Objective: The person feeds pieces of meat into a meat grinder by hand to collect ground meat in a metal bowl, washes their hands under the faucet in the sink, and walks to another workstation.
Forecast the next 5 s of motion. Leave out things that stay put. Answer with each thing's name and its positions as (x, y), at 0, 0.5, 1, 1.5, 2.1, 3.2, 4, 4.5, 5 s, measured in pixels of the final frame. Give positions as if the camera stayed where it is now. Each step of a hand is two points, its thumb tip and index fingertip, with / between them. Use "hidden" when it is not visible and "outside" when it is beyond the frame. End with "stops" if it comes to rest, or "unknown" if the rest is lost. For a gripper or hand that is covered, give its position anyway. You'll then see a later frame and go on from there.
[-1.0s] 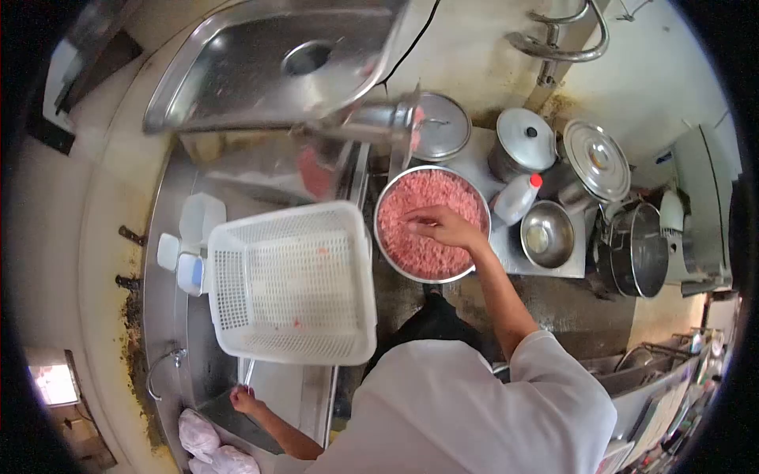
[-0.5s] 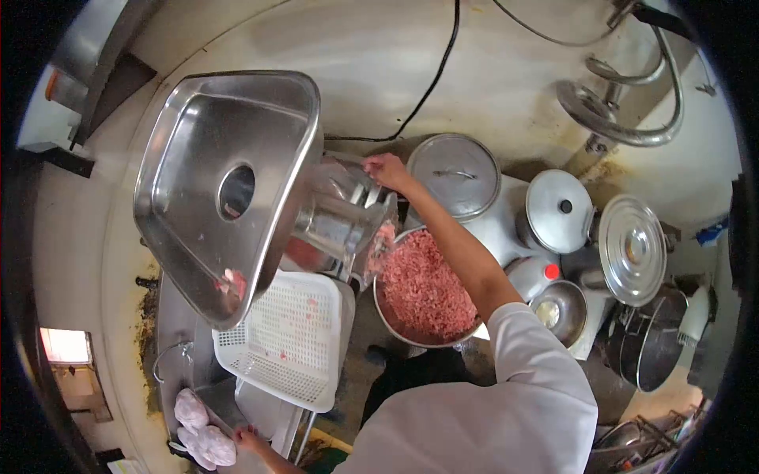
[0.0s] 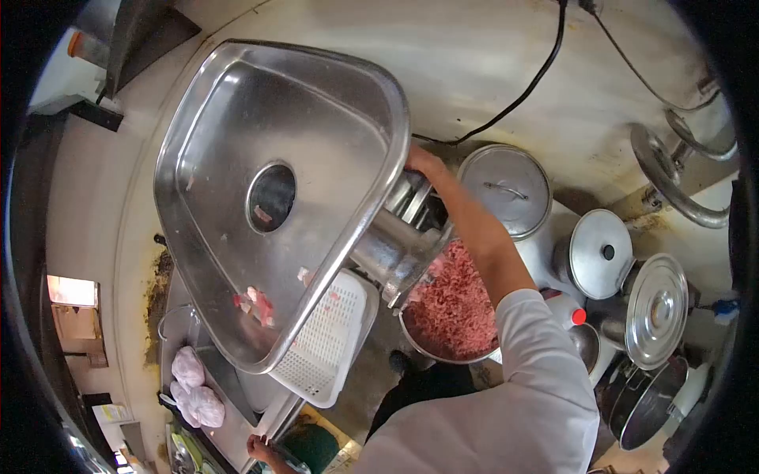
left hand: (253, 436)/(251, 435) (239, 422)/(238, 421) (263, 344)/(252, 365) (378, 391)/(400, 374) (420, 414)/(420, 410) (582, 459)/(586, 458) outside unknown
right hand: (385, 156)/(382, 152) (401, 157)/(387, 147) (479, 307)/(480, 305) (453, 413)/(478, 392) (461, 458)/(482, 447) outside outside unknown

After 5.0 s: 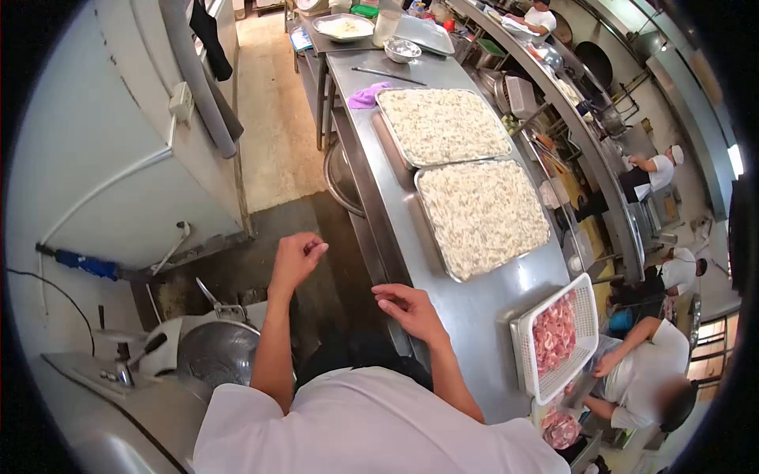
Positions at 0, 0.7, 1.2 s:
left hand: (325, 249)/(321, 249) (295, 240)/(287, 233) (270, 179)/(262, 186)
right hand: (381, 303)/(377, 289) (309, 210)/(309, 211) (298, 170)/(304, 172)

